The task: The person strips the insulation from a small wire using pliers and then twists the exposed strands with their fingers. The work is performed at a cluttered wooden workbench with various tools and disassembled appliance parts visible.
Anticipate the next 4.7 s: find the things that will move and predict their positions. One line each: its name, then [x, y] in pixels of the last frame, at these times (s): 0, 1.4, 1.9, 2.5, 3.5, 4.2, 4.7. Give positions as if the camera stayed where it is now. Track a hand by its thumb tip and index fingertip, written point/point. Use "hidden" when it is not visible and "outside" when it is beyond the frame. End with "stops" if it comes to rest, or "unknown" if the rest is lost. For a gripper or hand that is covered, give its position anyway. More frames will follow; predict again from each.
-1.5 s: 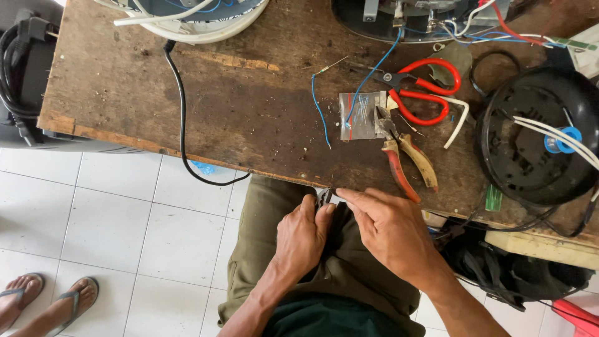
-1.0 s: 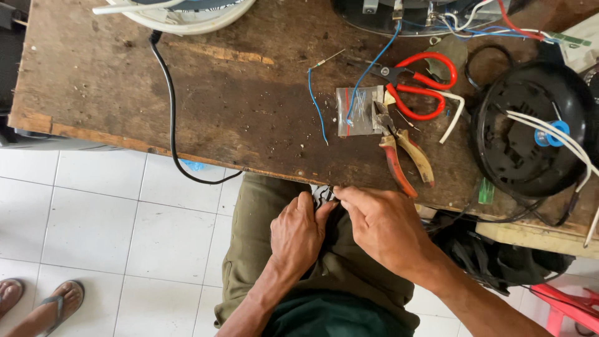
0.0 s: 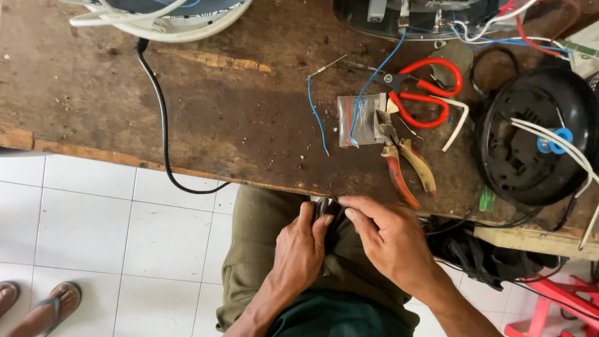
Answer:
thin metal file: [335, 200] [348, 200] [348, 200] stops
left hand: [326, 216]/[315, 223] [340, 212]/[314, 213] [338, 211]/[312, 212] [344, 206]/[317, 214] [336, 206]/[314, 213] stops
right hand: [349, 212]/[339, 201] [363, 207]/[347, 204] [363, 204]/[350, 208] [355, 198]/[344, 201] [352, 196]/[340, 197] [363, 184]/[349, 179] [347, 198]/[343, 204]

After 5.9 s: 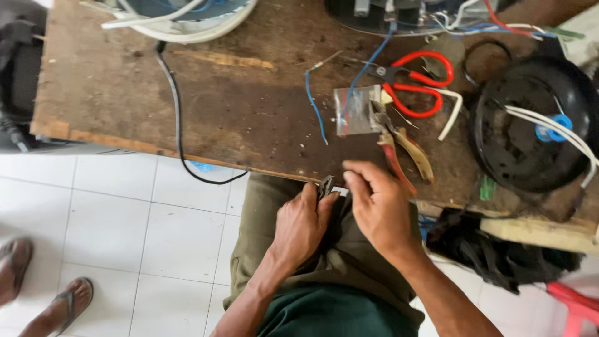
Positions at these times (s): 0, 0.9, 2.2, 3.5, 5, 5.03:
pliers with worn yellowish handles: [326, 187] [335, 189] [270, 126] stops
tiny wire piece: hidden hidden [357, 131] [337, 152] [356, 163] [356, 163]
left hand: [336, 197]/[317, 204] [326, 187]/[329, 220] [348, 141]/[352, 127] [327, 142]/[331, 156] [349, 170]/[354, 165] [349, 169]/[353, 165]
right hand: [352, 169]/[344, 163] [343, 173]/[335, 173] [373, 130]/[362, 127] [349, 162]/[341, 147] [363, 163]/[362, 153] [363, 165]/[362, 155]

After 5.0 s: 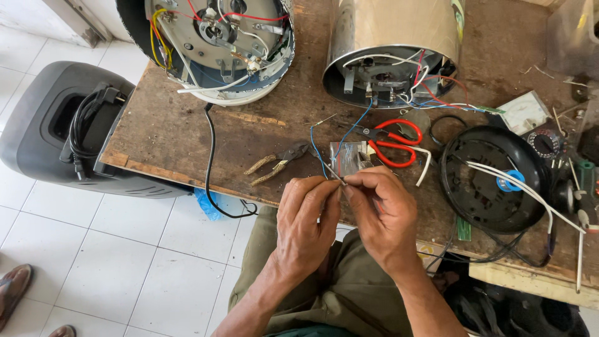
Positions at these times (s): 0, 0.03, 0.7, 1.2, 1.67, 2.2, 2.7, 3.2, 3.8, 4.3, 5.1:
tiny wire piece: [342, 183] [342, 183] [341, 185] [341, 189] [344, 190] [344, 190] [342, 192] [337, 192] [339, 192] [336, 193] [329, 194]
left hand: [336, 188]/[339, 183] [336, 188]/[339, 183] [338, 190]/[339, 187] [339, 194]/[339, 189] [342, 194]/[345, 193] [341, 195]/[344, 195] [341, 201]/[342, 199] [333, 195]/[338, 199] [334, 193]/[339, 196] [336, 198]/[337, 198] [332, 198]/[335, 203]
right hand: [347, 185]/[346, 177] [347, 186]/[346, 178] [346, 191]/[344, 182] [347, 193]/[344, 183] [351, 192]/[347, 184] [348, 193]/[345, 186] [350, 193]/[340, 187] [345, 197]/[337, 189] [346, 195]/[339, 188] [346, 197]/[336, 187] [337, 198]/[327, 190]

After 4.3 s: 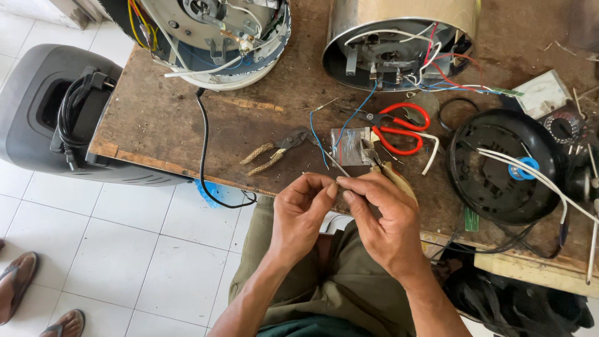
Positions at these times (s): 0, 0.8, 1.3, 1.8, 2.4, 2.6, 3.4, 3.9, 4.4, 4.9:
tiny wire piece: [336, 183] [329, 185] [332, 184] [332, 185] [333, 187] [332, 187] [330, 187] [330, 187] [330, 187] [312, 184]
left hand: [336, 189]/[337, 188] [331, 189]/[335, 194] [329, 192]/[331, 191] [330, 191]/[333, 192] [329, 191]/[334, 191] [329, 191]/[334, 191] [327, 190]/[336, 195] [327, 189]/[334, 193] [327, 192]/[333, 192] [305, 189]/[312, 189]
right hand: [346, 189]/[335, 178] [337, 190]/[326, 182] [340, 187]/[333, 180] [341, 188]/[335, 181] [341, 189]/[333, 181] [339, 190]/[330, 181] [339, 190]/[331, 185] [338, 190]/[334, 184] [336, 188]/[332, 186] [328, 182]/[321, 178]

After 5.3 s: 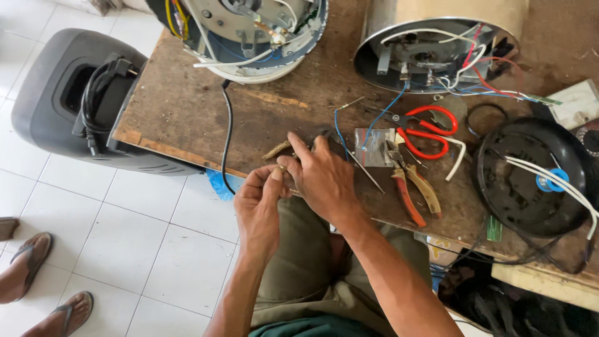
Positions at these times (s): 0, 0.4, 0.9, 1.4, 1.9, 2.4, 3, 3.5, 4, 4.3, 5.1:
pliers with worn yellowish handles: [301, 143] [323, 138] [369, 175] [377, 179] [385, 187] [381, 198] [356, 213] [357, 212] [359, 213] [364, 212] [357, 220]
tiny wire piece: [283, 168] [293, 164] [325, 167] [349, 180] [337, 166] [334, 169] [333, 176] [339, 184] [343, 184] [343, 185] [342, 195]
left hand: [278, 170]/[284, 169] [290, 166]/[294, 166] [321, 171]/[325, 170] [346, 183]/[347, 183] [333, 169]/[339, 173] [329, 172]/[332, 173] [329, 179]/[335, 173] [336, 187]/[344, 183] [341, 188]/[347, 182] [341, 189]/[352, 182] [343, 200]/[346, 196]
right hand: [284, 159]/[292, 137] [313, 158]/[323, 146] [357, 176]/[358, 170] [356, 179]/[362, 176] [366, 173]/[362, 169] [366, 192]/[364, 198] [344, 220]/[336, 204] [346, 217]/[344, 215] [348, 217]/[348, 210] [349, 212]/[350, 214] [343, 220]/[341, 209]

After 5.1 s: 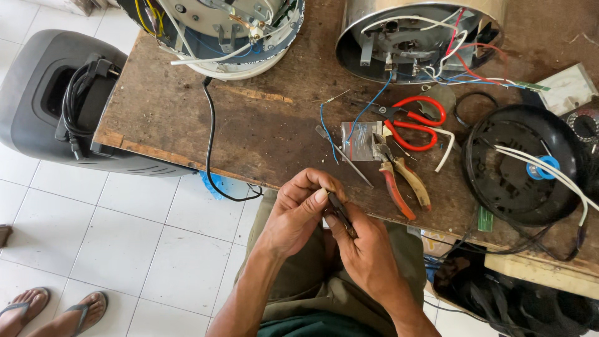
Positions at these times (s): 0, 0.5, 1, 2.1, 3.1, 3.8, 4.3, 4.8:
left hand: [326, 196]/[330, 192] [324, 195]/[329, 191] [325, 195]/[333, 192] [324, 195]/[326, 181] [327, 197]/[329, 182] [326, 194]/[325, 176] [326, 194]/[324, 176] [325, 197]/[335, 196]
right hand: [329, 216]/[328, 204] [329, 218]/[328, 200] [331, 218]/[333, 215] [331, 218]/[336, 222] stops

